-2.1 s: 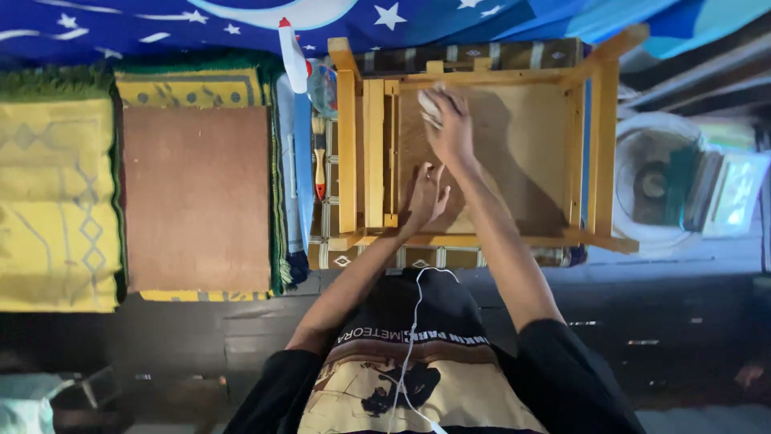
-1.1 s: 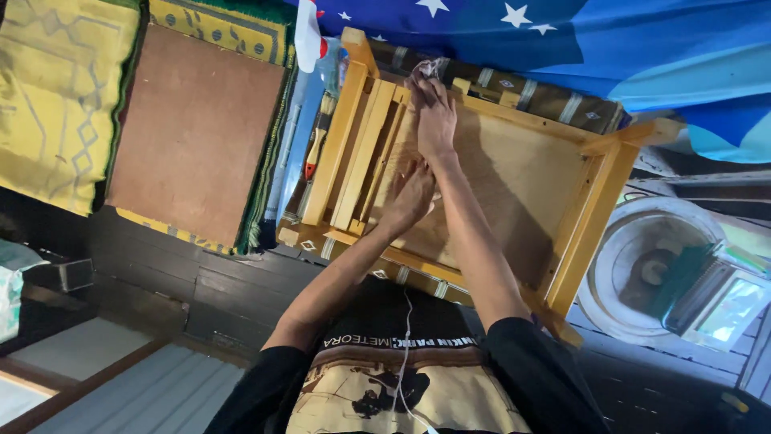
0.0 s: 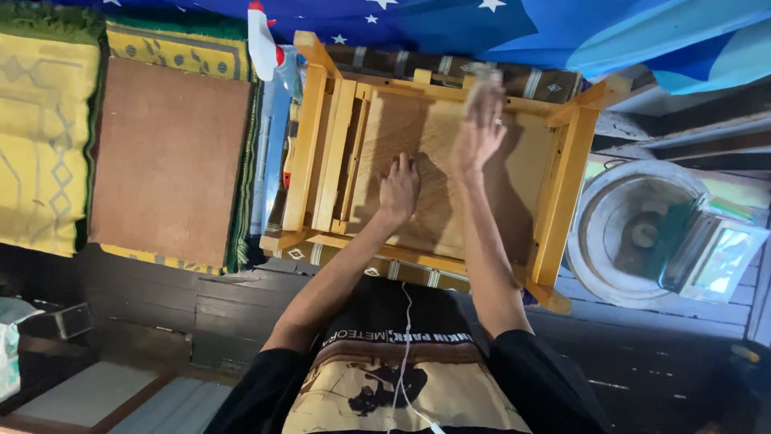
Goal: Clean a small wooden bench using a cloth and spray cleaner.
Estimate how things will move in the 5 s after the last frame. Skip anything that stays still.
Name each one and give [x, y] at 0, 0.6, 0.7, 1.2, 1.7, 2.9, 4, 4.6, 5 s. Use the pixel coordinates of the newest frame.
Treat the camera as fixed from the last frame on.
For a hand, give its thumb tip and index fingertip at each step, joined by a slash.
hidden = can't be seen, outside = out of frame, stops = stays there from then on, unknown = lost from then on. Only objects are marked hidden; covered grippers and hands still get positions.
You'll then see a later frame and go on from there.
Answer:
crumpled off-white cloth: [484, 87] [394, 67] [371, 67] [483, 98] [484, 182] [482, 249] [542, 280] [523, 302] [546, 300]
left hand: [412, 179]/[409, 161] [421, 189]/[411, 163] [418, 192]/[407, 164] [417, 196]/[405, 173] [419, 218]/[422, 193] [415, 237]/[417, 233] [501, 269]/[502, 264] [524, 256]/[521, 252] [527, 239]/[522, 230]
right hand: [472, 114]/[476, 84] [393, 111]/[385, 80] [378, 104]/[369, 85] [474, 116]/[488, 84] [483, 203]/[492, 186] [470, 267]/[478, 252] [540, 275]/[550, 273] [532, 286]/[531, 278] [542, 300]/[549, 285]

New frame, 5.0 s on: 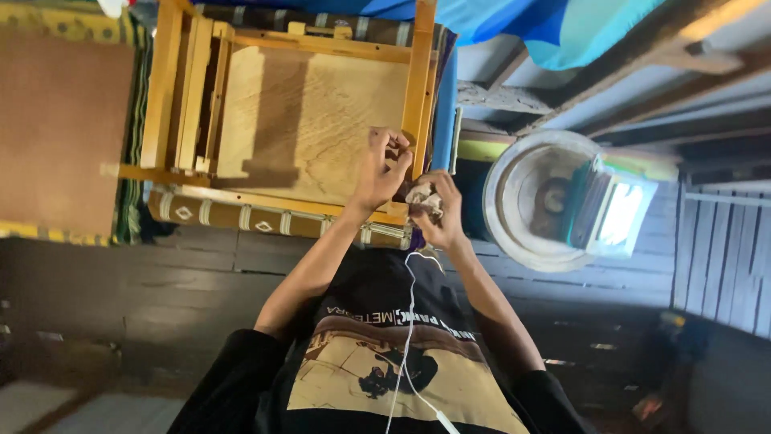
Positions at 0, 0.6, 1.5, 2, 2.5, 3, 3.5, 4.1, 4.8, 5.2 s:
crumpled off-white cloth: [424, 201] [441, 170] [433, 181] [431, 132] [425, 131] [424, 102] [426, 88] [431, 45] [437, 25] [442, 14]
left hand: [409, 153]/[403, 145] [419, 142]/[423, 138] [400, 149]/[396, 146] [397, 152]/[394, 147] [396, 149]/[393, 146] [397, 149]/[395, 146] [403, 150]/[400, 145] [399, 143]/[396, 117] [398, 152]/[389, 125] [403, 154]/[393, 128]
right hand: [421, 202]/[424, 185] [431, 176]/[434, 161] [419, 191]/[420, 179] [424, 136]/[422, 119] [414, 135]/[415, 119] [420, 109]/[420, 97] [422, 94]/[422, 83] [429, 47]/[429, 21] [425, 28]/[425, 12] [439, 5]/outside

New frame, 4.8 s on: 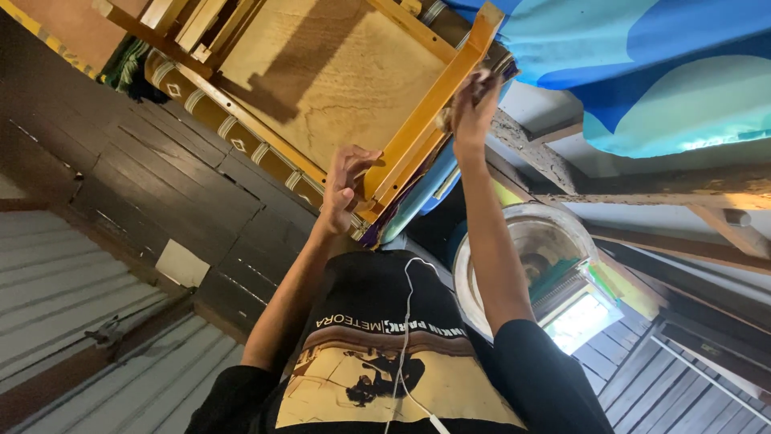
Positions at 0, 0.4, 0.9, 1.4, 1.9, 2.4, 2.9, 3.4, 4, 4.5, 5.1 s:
crumpled off-white cloth: [479, 84] [489, 78] [480, 89] [422, 154] [393, 182] [400, 175] [392, 215] [368, 229] [288, 191] [272, 168] [149, 141]
left hand: [350, 189]/[366, 152] [354, 192]/[368, 158] [354, 188]/[370, 159] [358, 183]/[376, 158] [352, 185]/[373, 160] [351, 186]/[372, 163] [354, 196]/[368, 178] [321, 209]/[331, 193] [301, 159]/[322, 162] [294, 171]/[300, 169] [212, 177]/[230, 141]
right hand: [466, 80]/[476, 65] [491, 68]/[494, 59] [472, 85]/[473, 85] [421, 157]/[421, 145] [394, 180]/[395, 177] [405, 168]/[408, 164] [399, 212]/[405, 204] [386, 219]/[393, 214] [313, 204]/[321, 184] [300, 179]/[306, 164] [197, 145]/[212, 129]

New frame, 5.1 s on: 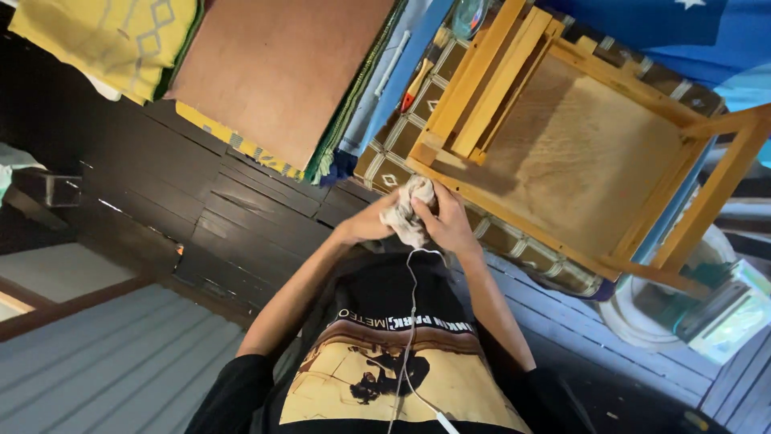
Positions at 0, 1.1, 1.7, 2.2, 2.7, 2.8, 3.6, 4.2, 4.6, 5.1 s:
small wooden bench with car picture top: [572, 151] [572, 151] [572, 151] [572, 151] [528, 132] [532, 143] [524, 147] [527, 171] [539, 173] [532, 170]
crumpled off-white cloth: [410, 210] [376, 92] [369, 85] [353, 117] stops
left hand: [413, 226]/[423, 189] [371, 125]/[372, 116] [368, 118]/[364, 88] [399, 138]/[388, 96] [397, 124]/[378, 97] [400, 135]/[384, 106] [387, 137]/[378, 109] [403, 86]/[401, 57] [410, 38]/[414, 37] outside
right hand: [415, 201]/[420, 183] [371, 129]/[395, 95] [374, 138]/[383, 109] [487, 207]/[492, 208] [589, 231]/[634, 249] [583, 239]/[612, 249] [596, 248]/[596, 256] [677, 263]/[689, 264] [721, 250]/[736, 237] [736, 266]/[736, 217]

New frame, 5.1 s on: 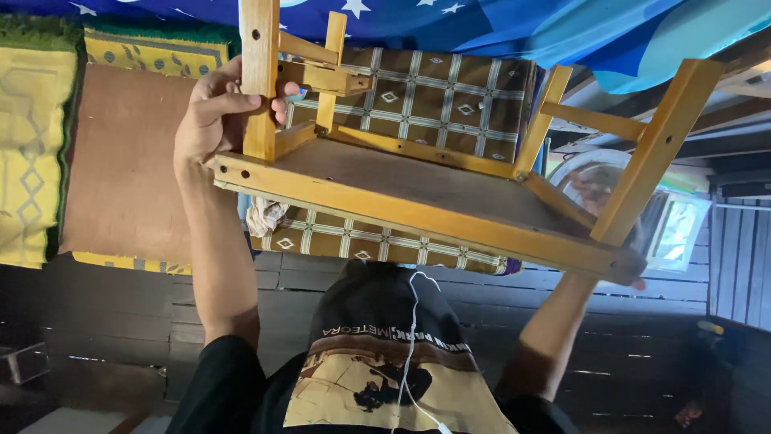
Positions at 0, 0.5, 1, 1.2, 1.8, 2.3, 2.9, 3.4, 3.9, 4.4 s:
small wooden bench with car picture top: [422, 193] [428, 181] [440, 162] [439, 164] [434, 178] [439, 148] [446, 125] [464, 102] [432, 103] [434, 125]
left hand: [255, 101]/[271, 58] [225, 81]/[243, 47] [282, 153]/[283, 142] [258, 157]/[267, 142] [252, 175]/[259, 148] [265, 151]/[265, 133] [282, 132]/[268, 104] [249, 103]/[225, 32] [247, 66]/[259, 42] [281, 92]/[288, 72]
right hand: [632, 199]/[617, 156] [617, 240]/[610, 183] [639, 223]/[637, 158] [670, 204]/[675, 150] [642, 238]/[650, 187] [536, 191]/[559, 180] [566, 187]/[591, 174] [676, 167]/[679, 159] [624, 145]/[615, 140] [594, 173]/[584, 175]

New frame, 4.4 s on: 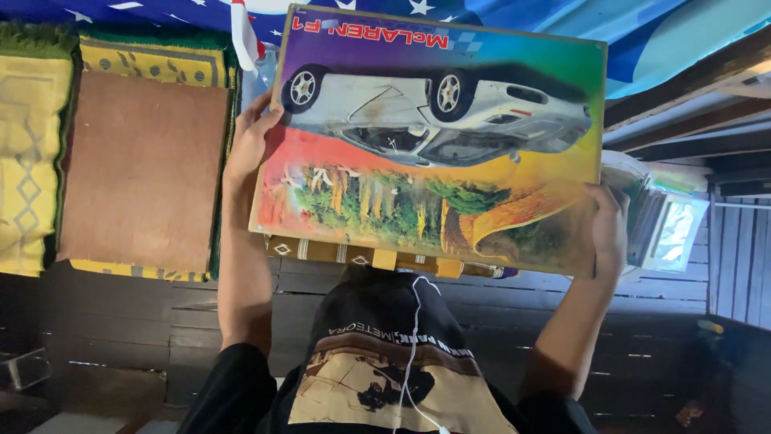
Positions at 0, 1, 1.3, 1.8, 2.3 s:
small wooden bench with car picture top: [431, 139] [456, 133] stops
left hand: [278, 108]/[284, 86] [422, 193]/[415, 146] [431, 185]/[423, 142] [354, 223]/[356, 195] [274, 246]/[273, 234]
right hand: [591, 185]/[581, 185] [456, 222]/[473, 172] [471, 214]/[471, 187] [389, 239]/[381, 222] [292, 246]/[288, 234]

